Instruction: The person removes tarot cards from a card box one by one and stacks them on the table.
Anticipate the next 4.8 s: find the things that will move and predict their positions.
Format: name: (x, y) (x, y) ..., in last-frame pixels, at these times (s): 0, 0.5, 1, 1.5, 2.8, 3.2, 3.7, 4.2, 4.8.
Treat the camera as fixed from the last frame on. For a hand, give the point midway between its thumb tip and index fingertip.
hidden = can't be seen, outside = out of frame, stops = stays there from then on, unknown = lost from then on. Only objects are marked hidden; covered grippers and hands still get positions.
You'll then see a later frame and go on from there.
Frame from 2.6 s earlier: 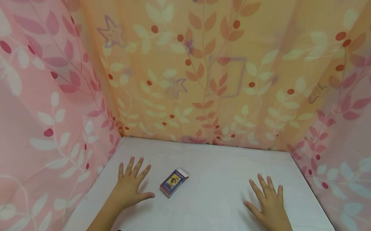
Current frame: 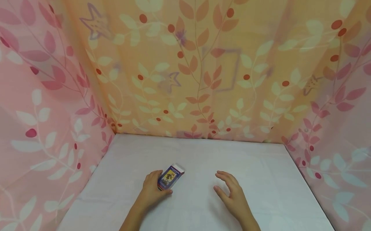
blue tarot card box: (170, 177) (170, 178) (169, 179) (171, 179) (181, 181) (180, 183) (181, 186) (183, 187) (183, 188)
left hand: (166, 182) (165, 184) (164, 183) (166, 183) (174, 184) (173, 186) (174, 188) stops
right hand: (214, 182) (209, 183) (206, 185) (207, 186) (203, 180) (198, 183) (197, 185) (195, 187) (195, 188)

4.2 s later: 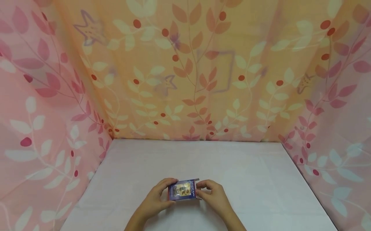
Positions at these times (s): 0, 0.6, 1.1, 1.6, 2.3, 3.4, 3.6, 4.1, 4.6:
blue tarot card box: (183, 190) (183, 190) (181, 188) (181, 187) (179, 183) (178, 182) (177, 182) (175, 180) (176, 169)
tarot card with two figures: hidden hidden (197, 188) (197, 185) (196, 180) (197, 178) (198, 176) (205, 170) (207, 172)
left hand: (176, 193) (176, 193) (175, 192) (174, 191) (173, 188) (172, 187) (172, 187) (169, 185) (170, 174)
right hand: (195, 190) (195, 190) (198, 188) (198, 188) (204, 182) (206, 180) (209, 177) (218, 168) (219, 166)

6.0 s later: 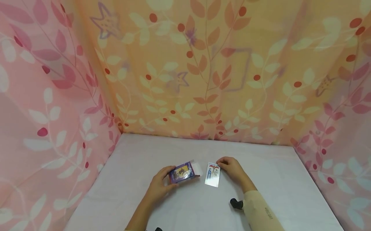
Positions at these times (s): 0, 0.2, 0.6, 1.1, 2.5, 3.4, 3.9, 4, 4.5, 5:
blue tarot card box: (182, 173) (182, 173) (182, 173) (182, 173) (183, 174) (185, 176) (190, 180) (190, 181) (192, 184) (193, 185)
left hand: (176, 177) (176, 177) (176, 177) (177, 177) (177, 178) (179, 180) (183, 184) (184, 184) (186, 187) (187, 187)
right hand: (217, 164) (217, 164) (216, 164) (216, 164) (217, 171) (214, 182) (211, 183) (210, 183) (206, 187) (206, 190)

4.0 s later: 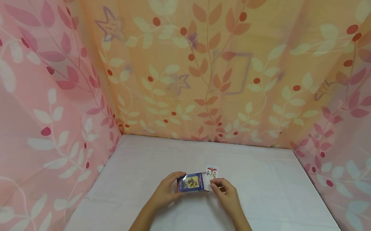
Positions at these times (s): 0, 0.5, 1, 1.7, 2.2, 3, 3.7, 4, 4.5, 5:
tarot card with red-robed figure: hidden hidden hidden hidden (206, 183) (206, 181) (207, 179) (207, 179) (208, 177) (210, 173)
right hand: (211, 185) (206, 188) (206, 191) (206, 192) (206, 189) (209, 187) (215, 183) (216, 182) (219, 178) (222, 171)

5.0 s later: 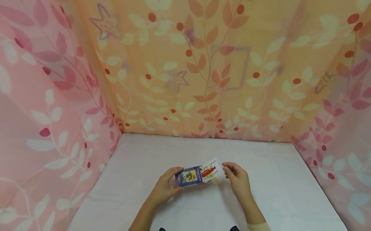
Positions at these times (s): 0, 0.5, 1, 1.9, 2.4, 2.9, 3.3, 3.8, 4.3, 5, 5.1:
tarot card with red-robed figure: (211, 170) (215, 167) (222, 165) (215, 171) (214, 171) stops
right hand: (223, 167) (228, 162) (233, 156) (220, 159) (217, 160) (217, 161) (216, 161) (216, 162) (217, 163) (220, 171) (219, 173)

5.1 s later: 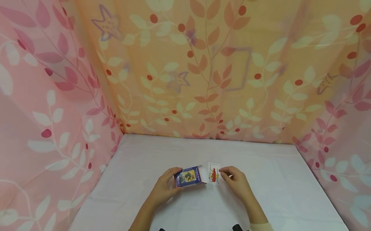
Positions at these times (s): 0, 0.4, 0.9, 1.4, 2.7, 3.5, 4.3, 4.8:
blue tarot card box: (188, 176) (188, 177) (188, 178) (189, 179) (194, 184) (196, 185) (194, 183) (193, 182)
left hand: (181, 180) (182, 180) (182, 181) (184, 183) (189, 187) (190, 188) (188, 186) (187, 185)
right hand: (221, 174) (218, 180) (219, 183) (215, 185) (208, 189) (208, 191) (211, 187) (211, 186)

